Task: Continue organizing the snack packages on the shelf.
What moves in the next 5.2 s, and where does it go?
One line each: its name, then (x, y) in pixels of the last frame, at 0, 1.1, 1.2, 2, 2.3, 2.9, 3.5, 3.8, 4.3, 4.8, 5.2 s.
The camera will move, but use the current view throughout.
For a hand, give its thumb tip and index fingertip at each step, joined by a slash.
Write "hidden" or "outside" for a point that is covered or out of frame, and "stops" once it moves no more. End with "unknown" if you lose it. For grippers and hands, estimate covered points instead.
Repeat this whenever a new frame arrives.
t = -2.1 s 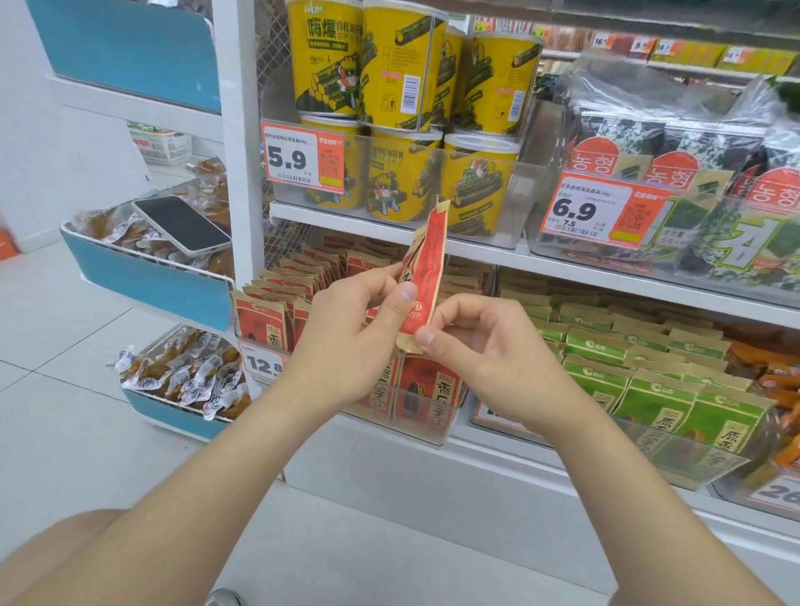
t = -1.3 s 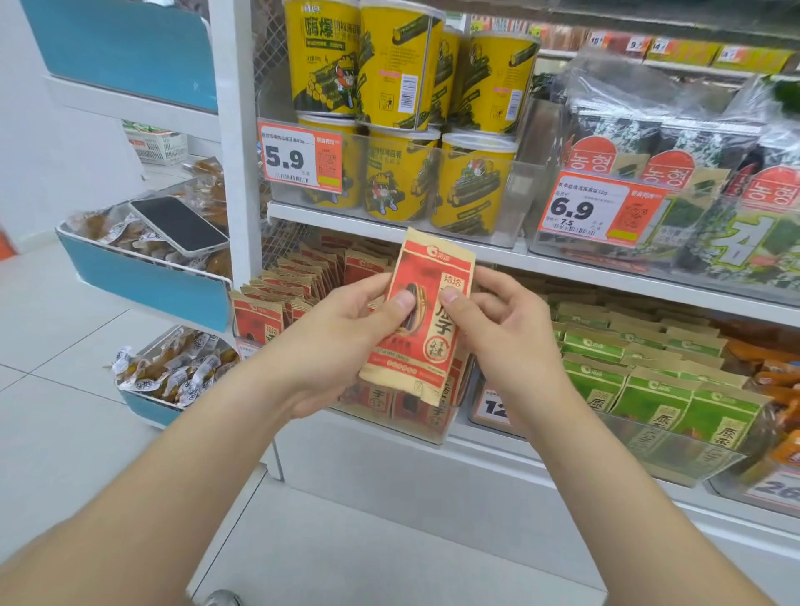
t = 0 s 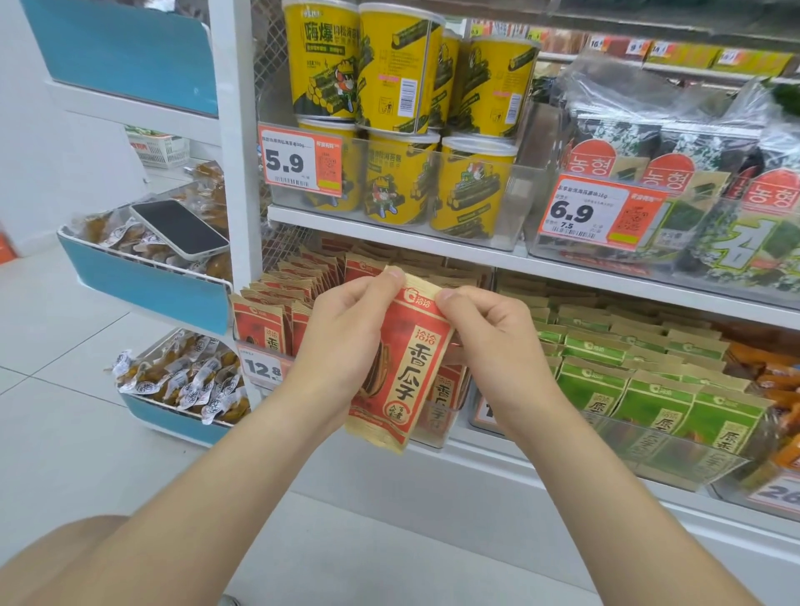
red sunflower seed packet: (400, 362) (420, 313) (420, 313) (406, 275) (410, 278) (373, 290) (380, 303) (401, 347) (409, 348) (388, 333) (370, 298)
left hand: (396, 272)/(415, 312) (421, 350)/(430, 325) (412, 378)/(427, 328) (405, 328)/(417, 300) (403, 320)/(413, 304) (385, 262)/(386, 255) (377, 256)/(378, 275) (426, 304)/(424, 305) (421, 289)/(429, 311) (365, 280)/(356, 269) (332, 252)/(345, 257)
right hand: (440, 296)/(430, 327) (458, 290)/(448, 289) (457, 290)/(449, 291) (425, 342)/(434, 280) (433, 346)/(439, 282) (379, 362)/(391, 296) (401, 359)/(402, 321) (429, 296)/(425, 295) (433, 303)/(423, 310) (419, 322)/(413, 319) (387, 303)/(393, 283)

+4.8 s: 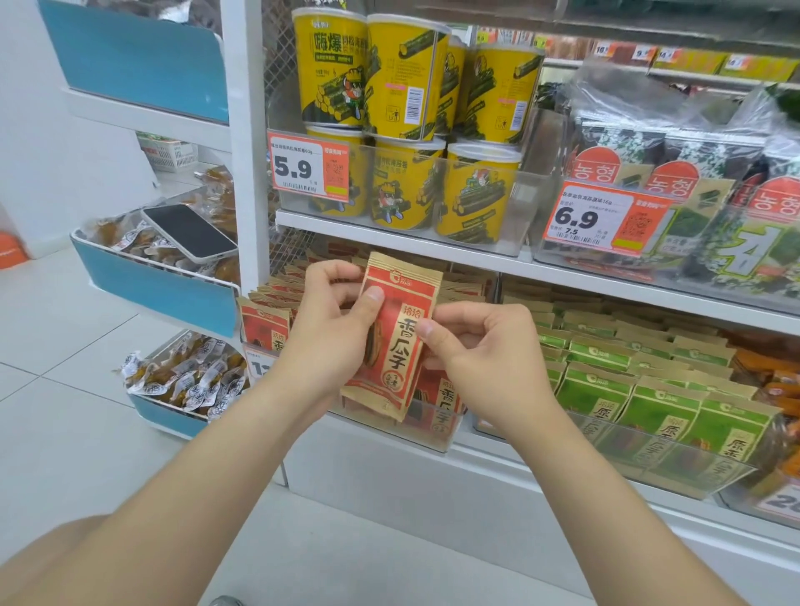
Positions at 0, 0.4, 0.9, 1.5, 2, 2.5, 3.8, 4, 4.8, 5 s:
red sunflower seed packet: (392, 336) (366, 298) (336, 256) (330, 306) (327, 299) (326, 303) (323, 326) stops
red sunflower seed packet: (359, 279) (359, 279) (359, 279) (359, 279) (359, 279) (359, 279) (359, 279) (359, 279) (335, 287) (349, 247)
left hand: (371, 284)/(362, 273) (339, 256)/(351, 261) (317, 319)/(339, 295) (318, 323)/(327, 314) (315, 320)/(315, 321) (316, 323)/(322, 304) (313, 373)/(331, 373) (315, 377)/(325, 376) (304, 304)/(312, 303) (312, 275)/(315, 281)
right hand: (424, 325)/(418, 323) (392, 307)/(398, 287) (364, 272)/(379, 274) (341, 301)/(354, 316) (349, 313)/(342, 285) (345, 300)/(345, 304) (351, 320)/(348, 330) (354, 300)/(365, 326) (351, 262)/(348, 265) (381, 218)/(381, 211)

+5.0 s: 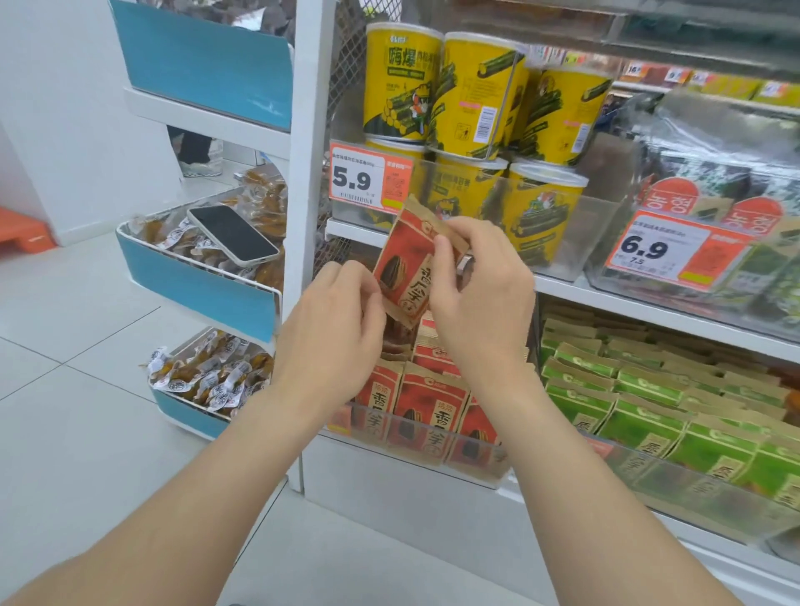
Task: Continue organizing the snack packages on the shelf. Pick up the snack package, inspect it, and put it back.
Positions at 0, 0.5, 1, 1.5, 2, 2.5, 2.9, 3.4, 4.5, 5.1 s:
red sunflower seed packet: (414, 264) (443, 373) (453, 419) (453, 414) (482, 383) (496, 364) (500, 356) (496, 357) (474, 370) (465, 374)
left hand: (374, 289)/(376, 295) (435, 292)/(435, 302) (485, 337)/(483, 353) (455, 354)/(474, 375) (488, 354)/(479, 378) (494, 408)/(474, 412) (480, 422)/(467, 412) (485, 428)/(475, 429) (444, 404)/(421, 334) (473, 418)/(427, 400)
right hand: (451, 237)/(450, 229) (479, 297)/(457, 303) (502, 347)/(484, 348) (483, 353)/(475, 357) (491, 375)/(499, 394) (496, 383)/(487, 418) (519, 385)/(498, 420) (515, 385)/(510, 421) (512, 404)/(493, 390) (485, 437)/(498, 410)

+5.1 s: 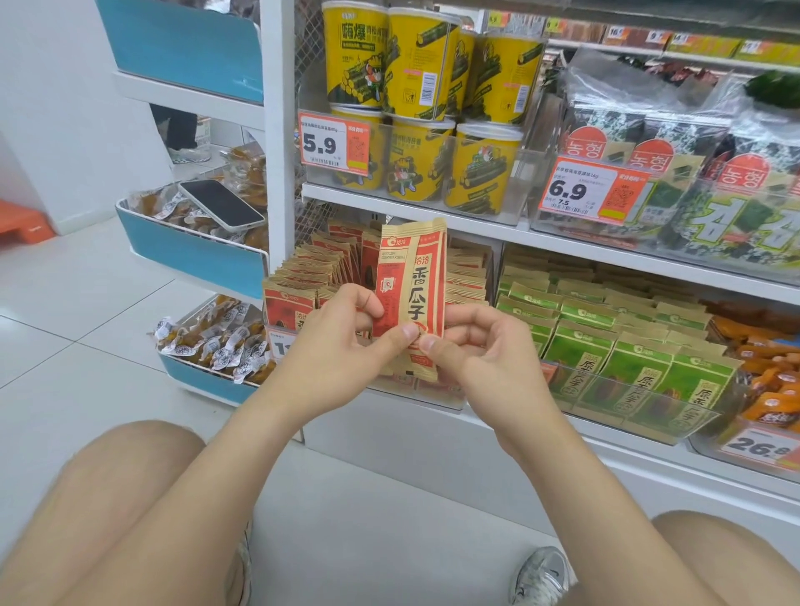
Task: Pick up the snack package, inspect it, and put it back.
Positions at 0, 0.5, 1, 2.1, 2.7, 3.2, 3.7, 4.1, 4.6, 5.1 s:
red sunflower seed packet: (410, 297) (401, 304) (398, 298) (380, 373) (397, 386) (395, 381) (399, 370) (375, 346) (447, 292) (444, 279)
left hand: (414, 326)/(379, 318) (407, 346)/(378, 326) (402, 333)/(378, 318) (401, 313)/(374, 308) (392, 318)/(389, 336) (422, 316)/(397, 333) (406, 301)/(398, 326) (369, 283)/(379, 298) (413, 324)/(414, 332) (406, 316)/(410, 330)
right hand: (424, 341)/(435, 322) (414, 356)/(424, 333) (405, 350)/(408, 318) (412, 334)/(398, 340) (428, 343)/(423, 360) (422, 321)/(399, 333) (425, 321)/(415, 322) (360, 384)/(396, 362) (434, 298)/(427, 335) (427, 314)/(423, 340)

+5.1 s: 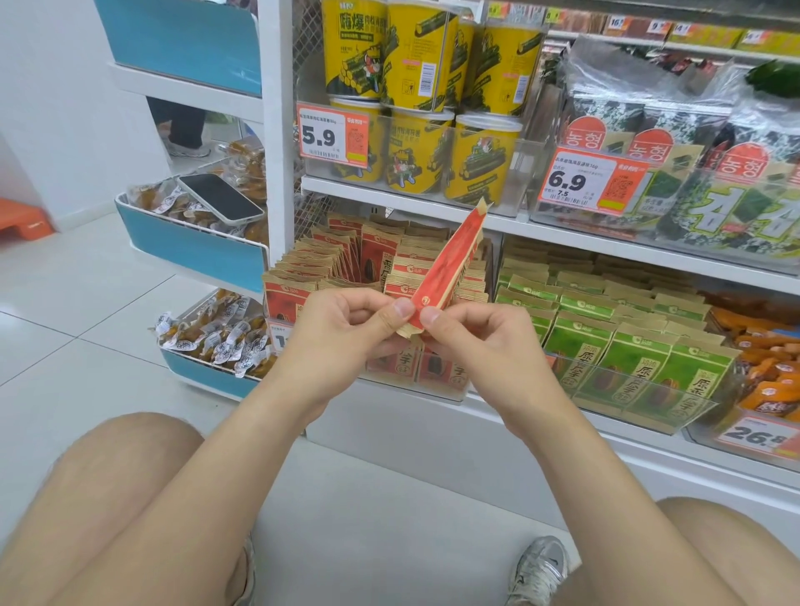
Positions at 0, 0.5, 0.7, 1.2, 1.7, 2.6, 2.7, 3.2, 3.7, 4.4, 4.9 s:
red sunflower seed packet: (444, 270) (447, 266) (450, 268) (452, 274) (401, 288) (440, 314) (431, 308) (396, 199) (349, 262) stops
left hand: (407, 306)/(411, 320) (402, 300)/(410, 313) (406, 308)/(411, 323) (404, 315)/(405, 319) (400, 313)/(414, 288) (409, 332)/(431, 320) (397, 308)/(421, 295) (317, 237)/(340, 241) (327, 270)/(332, 293) (335, 304)/(348, 297) (351, 301)/(351, 275)
right hand: (427, 305)/(423, 330) (424, 313)/(416, 331) (418, 335)/(420, 344) (413, 340)/(414, 349) (399, 354)/(418, 371) (450, 296)/(471, 257) (439, 294)/(459, 267) (432, 213)/(449, 215) (367, 266)/(372, 271) (364, 279)/(364, 264) (362, 256)/(364, 255)

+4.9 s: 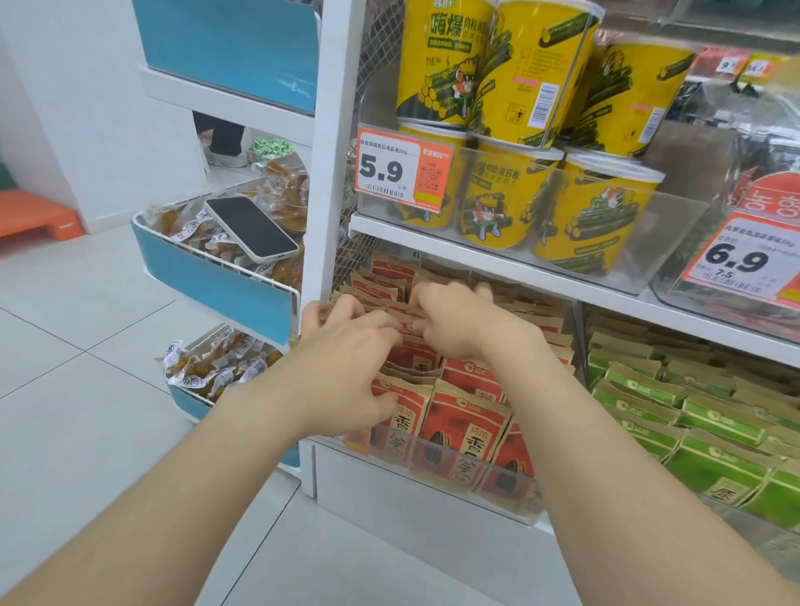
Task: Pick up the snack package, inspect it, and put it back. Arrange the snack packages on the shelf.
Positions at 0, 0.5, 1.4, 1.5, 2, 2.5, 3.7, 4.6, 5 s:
red sunflower seed packet: (410, 327) (415, 351) (415, 351) (415, 351) hidden hidden hidden hidden hidden
red sunflower seed packet: hidden (421, 304) (454, 278) (484, 278) (482, 384) (522, 411) (574, 349) (555, 317) (568, 321)
left hand: (403, 386)/(403, 345) (404, 388)/(403, 349) (373, 335)/(385, 329) (358, 318)/(384, 316) (452, 291)/(479, 303) (550, 301)/(537, 322) (602, 320)/(558, 368) (561, 338)/(536, 381) (556, 367)/(564, 324)
right hand: (415, 316)/(416, 312) (435, 295)/(434, 310) (503, 288)/(485, 252) (539, 265)/(552, 208) (542, 300)/(517, 302) (558, 325)/(546, 346) (586, 312)/(559, 342) (554, 330)/(560, 363) (563, 325)/(569, 358)

